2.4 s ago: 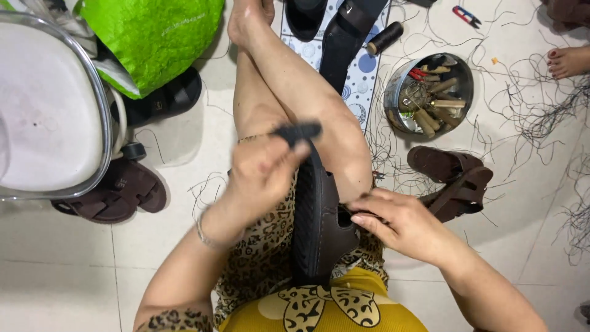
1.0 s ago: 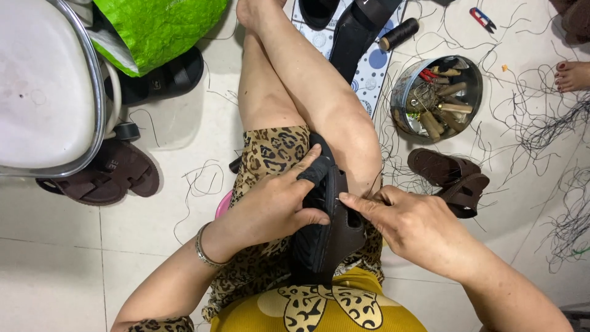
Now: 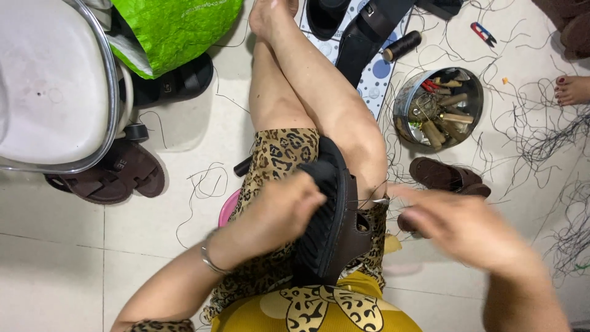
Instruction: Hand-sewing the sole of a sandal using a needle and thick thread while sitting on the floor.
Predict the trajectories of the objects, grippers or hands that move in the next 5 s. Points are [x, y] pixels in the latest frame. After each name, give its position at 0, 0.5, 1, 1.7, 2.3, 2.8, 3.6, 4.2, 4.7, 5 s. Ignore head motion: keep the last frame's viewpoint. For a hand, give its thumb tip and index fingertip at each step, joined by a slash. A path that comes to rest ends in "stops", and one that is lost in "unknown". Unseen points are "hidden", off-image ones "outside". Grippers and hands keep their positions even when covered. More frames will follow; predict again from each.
dark brown sandal with black sole: [332, 214] [332, 215] [333, 217] [328, 221] [328, 210] [320, 217] [330, 202] [327, 195] [328, 186] [327, 185]
sewing awl: [407, 221] [399, 226] [356, 219] [368, 217] hidden hidden hidden [357, 214] [371, 213] [340, 200]
thick dark sewing thread: [371, 198] [374, 195] [375, 194] [368, 187] [363, 182] [365, 174] [371, 209] hidden hidden hidden
left hand: [319, 196]/[315, 200] [295, 184]/[293, 163] [310, 200]/[312, 182] [332, 160]/[324, 171] [231, 68]/[243, 89] [316, 283]/[290, 239] [303, 252]/[292, 246] [321, 221]/[321, 169] [324, 212]/[316, 180] [325, 213]/[311, 175]
right hand: [411, 215]/[396, 194] [384, 233]/[380, 238] [362, 215]/[361, 203] [365, 225]/[358, 208] [385, 157]/[373, 178] [330, 223]/[325, 195] [384, 239]/[387, 222] [363, 228]/[341, 208] [381, 230]/[347, 197] [343, 204]/[351, 189]

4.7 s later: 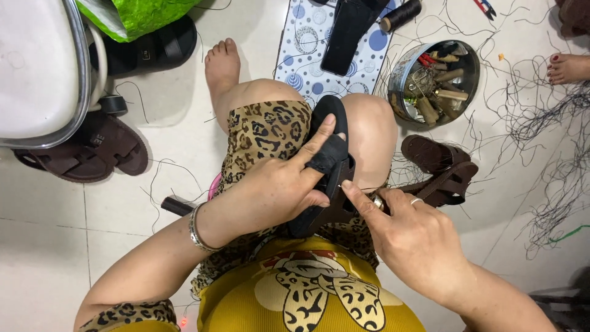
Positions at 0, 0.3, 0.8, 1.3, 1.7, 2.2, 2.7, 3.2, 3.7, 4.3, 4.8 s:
sewing awl: [374, 200] [343, 186] [353, 203] [356, 202] [439, 221] [412, 212] [369, 217] [528, 195] [361, 235] [366, 219] [371, 205]
black thread spool with red core: [177, 206] [177, 206] [180, 159] [188, 117] [187, 98] [230, 92] outside [348, 83] stops
thick dark sewing thread: hidden hidden hidden hidden [362, 200] [374, 194] [363, 190] [357, 187] [361, 229] [367, 191] [382, 178]
left hand: [325, 198]/[318, 163] [328, 199]/[313, 157] [300, 236]/[292, 234] [311, 201]/[316, 204] [292, 193]/[277, 196] [64, 33]/[67, 29] [38, 80]/[30, 79] [293, 208]/[269, 218] [338, 87]/[343, 84] [234, 105]/[222, 79] [317, 214]/[328, 135]
right hand: [383, 218]/[351, 183] [345, 190]/[355, 175] [351, 206]/[364, 179] [353, 208]/[359, 179] [429, 227]/[420, 194] [385, 230]/[382, 213] [382, 209]/[372, 193] [561, 155]/[569, 151] [365, 244]/[357, 242] [389, 205]/[389, 174] [372, 219]/[349, 199]

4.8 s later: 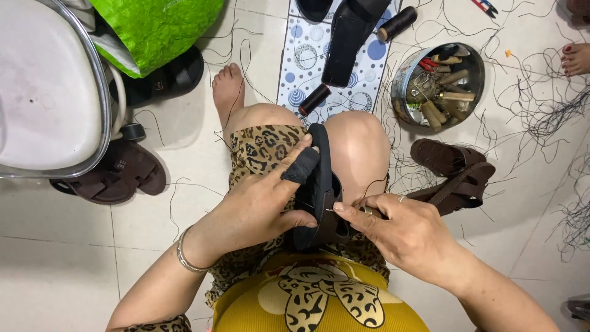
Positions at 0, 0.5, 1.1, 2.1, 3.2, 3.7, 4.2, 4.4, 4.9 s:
dark brown sandal with black sole: [319, 188] [319, 182] [319, 192] [322, 192] [320, 202] [320, 193] [322, 192] [322, 192] [319, 186]
sewing awl: [363, 211] [368, 209] [339, 209] [378, 211] [349, 226] [359, 219] [371, 212] [371, 212] [325, 201]
thick dark sewing thread: [372, 184] [372, 184] [371, 188] [337, 217] hidden [364, 195] hidden hidden hidden
left hand: [309, 223]/[311, 147] [319, 212]/[312, 145] [308, 215]/[306, 214] [296, 254]/[288, 257] [320, 154]/[317, 171] [209, 73]/[222, 88] [311, 225]/[316, 155] [314, 226]/[316, 155] [324, 217]/[309, 165]
right hand: [367, 224]/[340, 207] [372, 221]/[341, 189] [351, 207]/[345, 185] [362, 212]/[354, 214] [352, 227]/[353, 216] [393, 186]/[386, 182] [367, 224]/[343, 206] [362, 219]/[343, 205] [345, 206]/[341, 196]

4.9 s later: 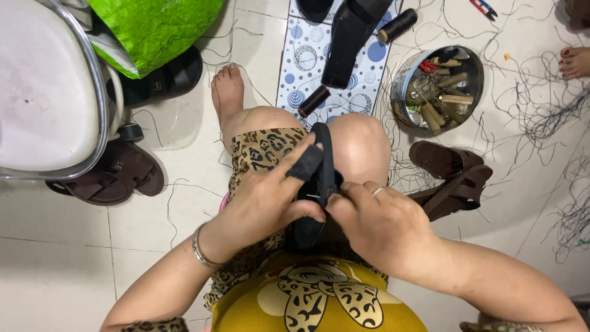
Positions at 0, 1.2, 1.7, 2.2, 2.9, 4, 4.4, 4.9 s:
dark brown sandal with black sole: [319, 184] [322, 191] [324, 187] [321, 188] [319, 188] [316, 208] [321, 182] [321, 182]
sewing awl: [324, 199] [364, 215] [354, 209] [345, 202] [413, 198] [409, 198] [407, 198] [382, 218]
thick dark sewing thread: hidden [347, 203] hidden hidden [360, 206] [357, 196] [356, 193] [343, 213]
left hand: [324, 215]/[309, 163] [208, 150]/[189, 136] [324, 211]/[315, 168] [300, 208]/[291, 212] [346, 248]/[344, 245] [301, 206]/[290, 201] [262, 191]/[257, 188] [343, 263]/[328, 272]
right hand: [344, 204]/[341, 194] [375, 218]/[356, 200] [367, 211]/[350, 196] [347, 207]/[351, 195] [385, 210]/[383, 200] [415, 163]/[404, 165] [405, 192]/[400, 184] [355, 220]/[339, 212]

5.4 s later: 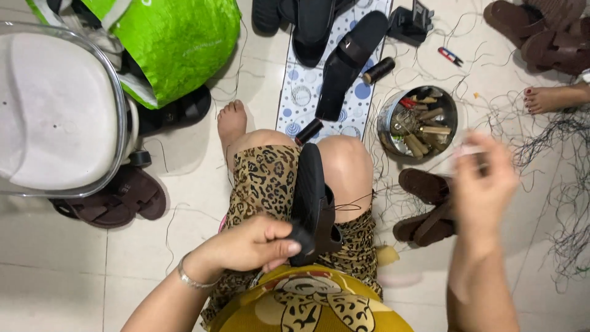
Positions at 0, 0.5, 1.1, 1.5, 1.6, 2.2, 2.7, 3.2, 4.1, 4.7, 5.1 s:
sewing awl: [480, 163] [427, 186] [361, 214] [366, 213] [369, 213] [346, 208] [423, 219] [409, 225] [383, 235] [345, 195] [404, 175]
thick dark sewing thread: [352, 205] [354, 197] [357, 187] [357, 187] [357, 187] [355, 192] [354, 196] [356, 190] [355, 192] [336, 154] [343, 174]
left hand: [299, 237]/[296, 248] [267, 92]/[285, 101] [309, 223]/[299, 180] [315, 223]/[298, 191] [317, 221]/[302, 183] [293, 237]/[285, 232] [298, 211]/[290, 214] [292, 210]/[274, 212] [311, 245]/[303, 217] [305, 241]/[278, 254] [235, 217]/[254, 208]
right hand: [444, 157]/[456, 138] [356, 209]/[354, 235] [358, 232]/[333, 212] [374, 233]/[338, 204] [379, 233]/[341, 201] [346, 215]/[349, 196] [433, 240]/[412, 197] [376, 229]/[360, 217] [354, 241]/[346, 238] [337, 175]/[340, 196] [389, 149]/[390, 126]

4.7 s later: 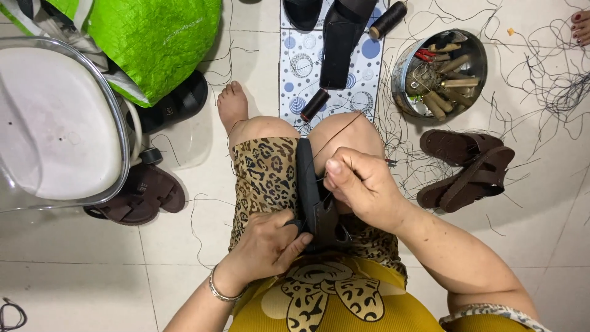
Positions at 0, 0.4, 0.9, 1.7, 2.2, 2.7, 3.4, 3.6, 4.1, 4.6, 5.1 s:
sewing awl: [343, 189] [412, 158] [364, 198] [343, 199] [330, 201] [382, 208] [340, 197] [341, 198] [343, 200] [346, 203] hidden
thick dark sewing thread: [332, 140] [341, 162] [342, 165] [342, 165] [343, 162] [343, 165] [343, 158] [346, 166] [365, 176] [324, 172] [344, 187]
left hand: [308, 235]/[281, 251] [232, 217]/[252, 206] [304, 218]/[289, 166] [315, 219]/[302, 166] [300, 212]/[295, 211] [281, 192]/[277, 181] [289, 208]/[291, 193] [295, 213]/[289, 215] [278, 177]/[282, 189] [181, 73]/[205, 84] [228, 155]/[218, 131]
right hand: [331, 167]/[338, 190] [392, 129]/[393, 101] [368, 210]/[333, 193] [333, 202]/[342, 193] [342, 204]/[336, 184] [376, 225]/[374, 226] [360, 179]/[346, 170] [383, 154]/[379, 140] [352, 218]/[351, 209] [347, 186]/[347, 221] [369, 215]/[354, 170]

